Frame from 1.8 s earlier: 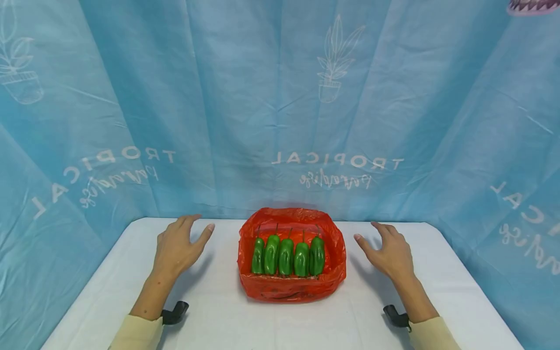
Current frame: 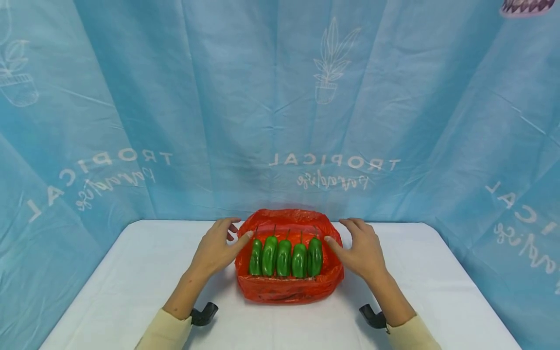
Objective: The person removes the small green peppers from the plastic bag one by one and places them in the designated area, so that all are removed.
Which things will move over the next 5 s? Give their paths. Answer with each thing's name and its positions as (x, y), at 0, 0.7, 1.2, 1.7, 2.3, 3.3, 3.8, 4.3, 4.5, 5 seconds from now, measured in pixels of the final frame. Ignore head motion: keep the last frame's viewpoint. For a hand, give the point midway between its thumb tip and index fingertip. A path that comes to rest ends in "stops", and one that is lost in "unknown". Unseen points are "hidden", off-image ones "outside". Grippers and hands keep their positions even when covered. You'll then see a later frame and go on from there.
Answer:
right hand: (326, 230) (311, 229) (301, 235) (301, 241) (302, 250) stops

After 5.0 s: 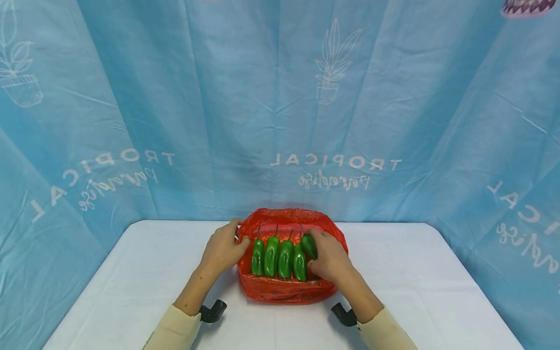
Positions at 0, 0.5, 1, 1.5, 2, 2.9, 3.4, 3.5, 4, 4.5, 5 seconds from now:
small green pepper: (311, 250) (312, 242) (320, 233) (332, 229) (342, 226) (353, 228) (354, 232) (354, 233) (352, 239) stops
right hand: (301, 247) (302, 239) (310, 229) (321, 225) (332, 222) (342, 223) (344, 229) (344, 229) (343, 235) stops

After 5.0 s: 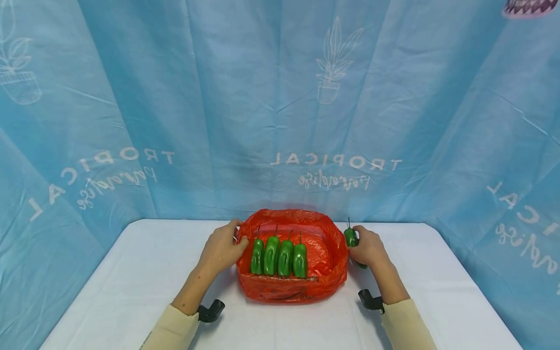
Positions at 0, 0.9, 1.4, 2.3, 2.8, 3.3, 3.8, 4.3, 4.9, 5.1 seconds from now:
right hand: (343, 239) (347, 235) (344, 229) (325, 227) (307, 234) (293, 247) (289, 255) (292, 257) stops

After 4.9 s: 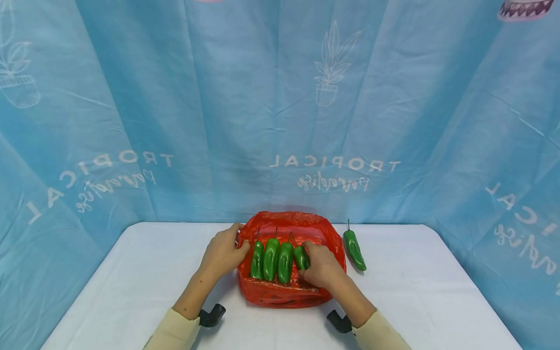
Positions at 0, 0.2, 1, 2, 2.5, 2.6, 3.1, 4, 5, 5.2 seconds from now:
small green pepper: (303, 261) (302, 260) (306, 258) (315, 245) (324, 240) (327, 238) (341, 236) (360, 238) (368, 246) (368, 247)
right hand: (294, 258) (294, 257) (297, 254) (306, 238) (315, 232) (319, 230) (332, 228) (351, 229) (359, 238) (360, 240)

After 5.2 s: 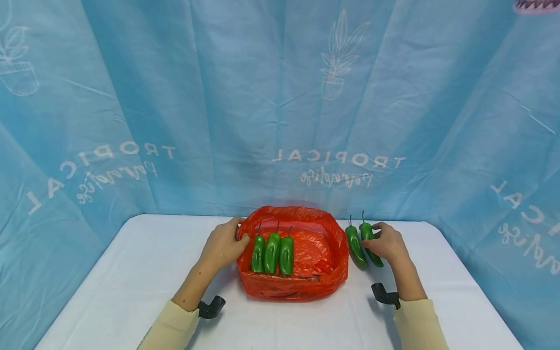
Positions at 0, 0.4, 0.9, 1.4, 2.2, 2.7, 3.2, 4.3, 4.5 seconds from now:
right hand: (362, 236) (362, 238) (362, 238) (361, 238) (355, 228) (343, 226) (321, 227) (286, 245) (282, 244)

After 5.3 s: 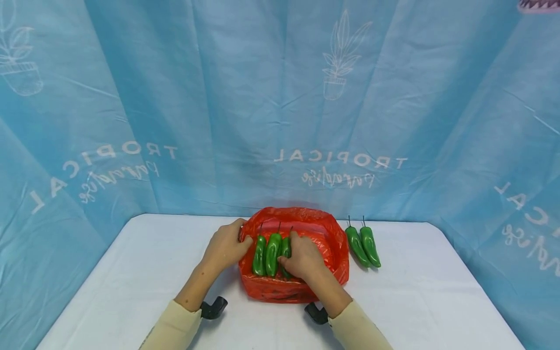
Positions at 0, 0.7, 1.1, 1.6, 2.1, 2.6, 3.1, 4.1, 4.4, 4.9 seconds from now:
small green pepper: (286, 255) (288, 252) (289, 253) (295, 250) (301, 243) (316, 230) (336, 226) (357, 229) (365, 233) (379, 238)
right hand: (279, 245) (284, 254) (285, 256) (289, 249) (292, 241) (308, 230) (327, 225) (349, 227) (357, 230) (371, 231)

